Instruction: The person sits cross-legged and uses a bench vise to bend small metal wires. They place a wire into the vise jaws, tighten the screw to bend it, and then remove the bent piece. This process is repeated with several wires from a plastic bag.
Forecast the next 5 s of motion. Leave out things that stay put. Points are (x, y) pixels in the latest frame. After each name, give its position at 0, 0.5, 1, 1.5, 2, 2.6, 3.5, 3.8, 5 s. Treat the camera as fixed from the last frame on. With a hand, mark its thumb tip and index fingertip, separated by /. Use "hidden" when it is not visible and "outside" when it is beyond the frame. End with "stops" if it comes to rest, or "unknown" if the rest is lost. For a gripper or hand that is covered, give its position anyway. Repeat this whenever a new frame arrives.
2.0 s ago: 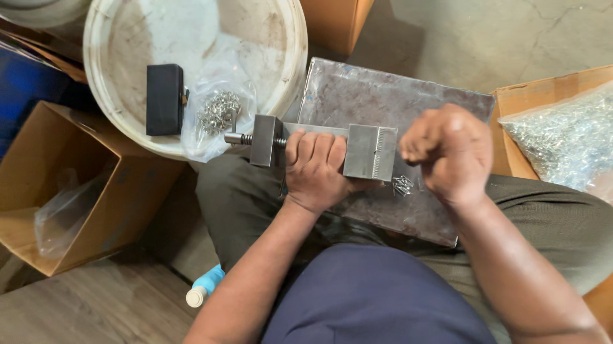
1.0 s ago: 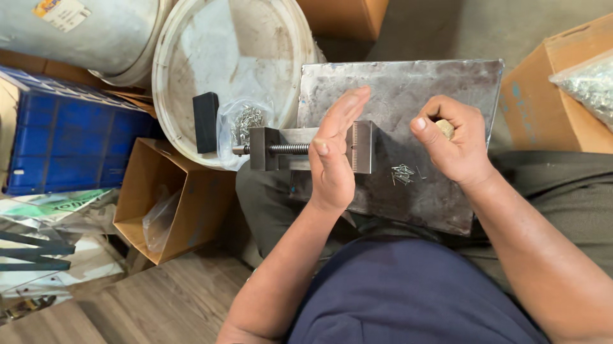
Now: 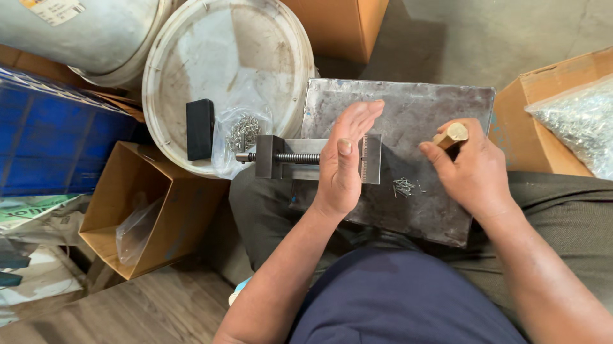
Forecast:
steel screw vise: (317, 159) (317, 159) (317, 159) (317, 159) (317, 159) (319, 153) (318, 155) (322, 154) (328, 149)
brass hexagonal bar: (449, 138) (380, 127) (363, 143) (362, 171) (396, 103) (347, 121) hidden hidden hidden
left hand: (344, 147)/(365, 101) (315, 146)/(329, 90) (282, 131)/(313, 89) (269, 131)/(305, 90) (282, 160)/(310, 125) (254, 152)/(253, 142) (224, 119)/(236, 117) (250, 114)/(246, 110) (246, 123)/(255, 125)
right hand: (424, 145)/(448, 130) (362, 142)/(372, 114) (342, 158)/(348, 136) (343, 181)/(344, 161) (375, 103)/(395, 95) (346, 112)/(346, 98) (325, 180)/(321, 136) (330, 175)/(325, 134) (332, 171)/(327, 135)

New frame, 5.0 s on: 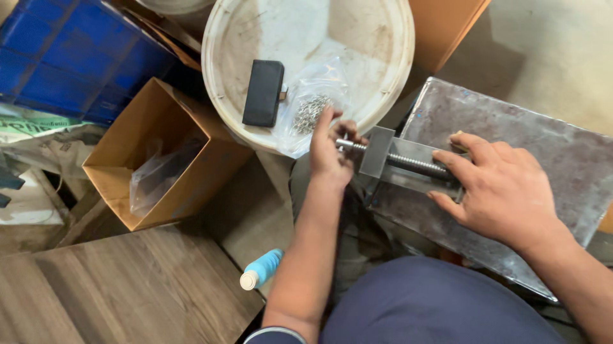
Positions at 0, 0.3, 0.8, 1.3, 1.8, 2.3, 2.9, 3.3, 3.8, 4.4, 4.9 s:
left hand: (330, 113)/(336, 116) (331, 143)/(331, 141) (340, 144)/(329, 139) (361, 201)/(365, 205) (442, 223)/(454, 226) (317, 151)/(317, 136) (324, 141)/(333, 141) (325, 142)/(330, 142) (430, 206)/(460, 220) (437, 198)/(465, 205) (450, 203)/(470, 213)
right hand: (436, 195)/(440, 155) (435, 199)/(440, 156) (431, 203)/(439, 155) (480, 233)/(521, 147) (463, 219)/(495, 156) (462, 215)/(497, 158) (462, 214)/(497, 157) (462, 214)/(498, 156) (461, 226)/(491, 156) (458, 225)/(486, 161) (460, 226)/(488, 163)

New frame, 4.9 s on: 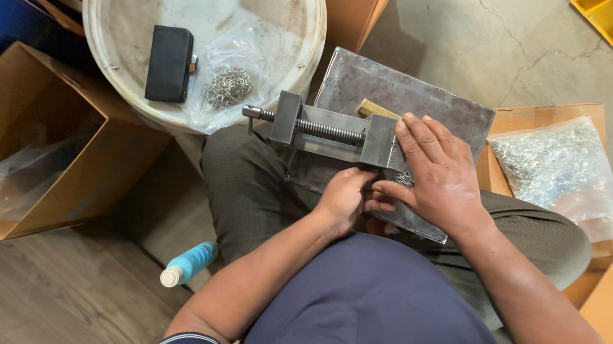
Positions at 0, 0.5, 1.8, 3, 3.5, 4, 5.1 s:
bunch of small bent wires: (393, 148) (393, 148) (393, 148) (393, 148) (393, 148) (391, 152) (375, 177)
left hand: (371, 169)/(388, 177) (375, 174)/(387, 182) (240, 85)/(259, 103) (358, 169)/(382, 176) stops
right hand: (379, 187)/(400, 125) (384, 186)/(404, 125) (381, 182)/(407, 123) (380, 189)/(397, 130) (382, 187)/(397, 128) (392, 150)/(400, 129) (366, 191)/(388, 134)

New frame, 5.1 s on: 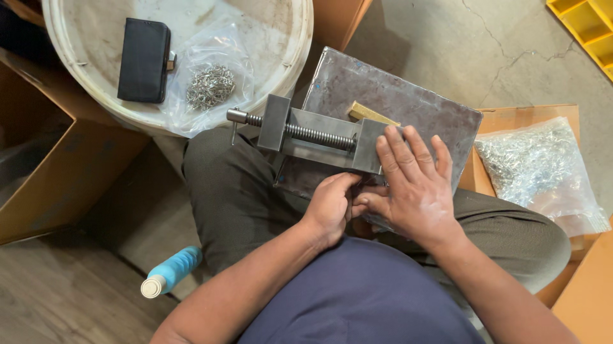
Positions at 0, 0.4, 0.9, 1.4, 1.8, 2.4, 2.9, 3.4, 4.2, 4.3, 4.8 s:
bunch of small bent wires: (366, 181) (361, 189) (360, 183) (359, 186) (362, 188) (360, 189) (364, 188) (360, 191) (218, 79) (219, 82) hidden
left hand: (354, 173)/(372, 176) (350, 172)/(370, 176) (350, 168)/(370, 175) (359, 173)/(369, 179) (359, 175)/(368, 182) (357, 178)/(367, 183) (363, 177)/(370, 183) (361, 183)/(366, 191) (215, 64)/(220, 70) (213, 59)/(216, 67) (197, 58)/(196, 62)
right hand: (359, 196)/(383, 139) (352, 226)/(371, 167) (410, 211)/(421, 188) (383, 225)/(388, 191) (368, 212)/(376, 180) (366, 212)/(372, 181) (366, 216)/(374, 186) (378, 213)/(383, 189) (383, 207)/(388, 189) (384, 206)/(388, 188) (392, 197)/(388, 192)

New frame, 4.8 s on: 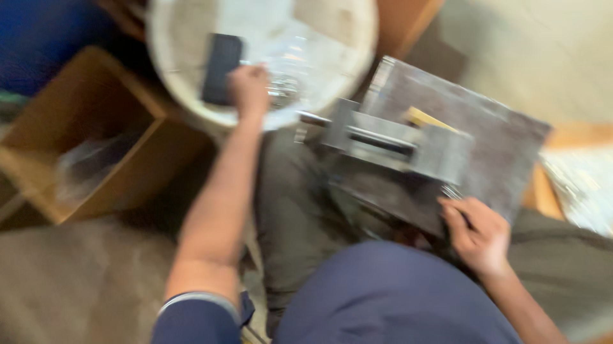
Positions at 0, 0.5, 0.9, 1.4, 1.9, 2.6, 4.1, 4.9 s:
steel screw vise: (395, 143) (395, 143) (403, 156) (401, 155) (403, 152) (383, 142) (386, 149) (385, 148)
left hand: (266, 69)/(265, 72) (216, 66)/(226, 74) (258, 110)/(261, 111) (277, 113)/(280, 112) (297, 129)/(297, 112) (300, 123)/(301, 116) (301, 126)/(301, 112) (304, 128)/(300, 108)
right hand: (450, 208)/(446, 203) (466, 198)/(468, 188) (452, 213)/(464, 197) (466, 211)/(469, 206) (491, 217)/(494, 217) (487, 211)/(490, 206) (466, 206)/(470, 204) (470, 205)/(473, 203)

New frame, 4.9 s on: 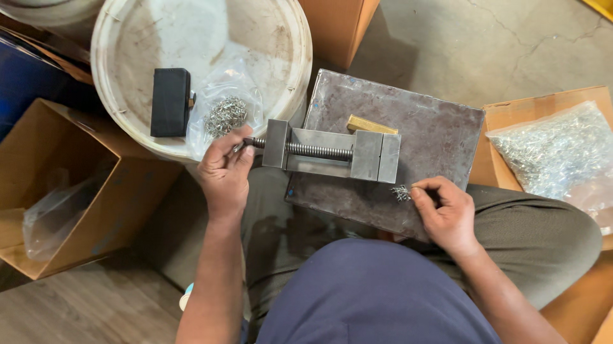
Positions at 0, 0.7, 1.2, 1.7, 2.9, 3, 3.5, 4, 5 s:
single small metal wire: hidden (379, 213) (372, 222) (368, 226) (409, 168) (404, 165) (402, 160) (391, 147) hidden
left hand: (251, 146)/(244, 130) (378, 223)/(384, 223) (370, 234)/(360, 233) (366, 238)/(362, 236) (239, 155)/(245, 150) (238, 143)/(249, 135) (252, 140)/(262, 130) (254, 142)/(263, 131) (243, 151)/(241, 139)
right hand: (415, 190)/(418, 188) (386, 212)/(384, 212) (382, 229)/(380, 221) (374, 228)/(373, 214) (416, 170)/(421, 167) (412, 166)/(418, 163) (408, 161)/(415, 156) (398, 151)/(401, 144) (428, 159)/(427, 151)

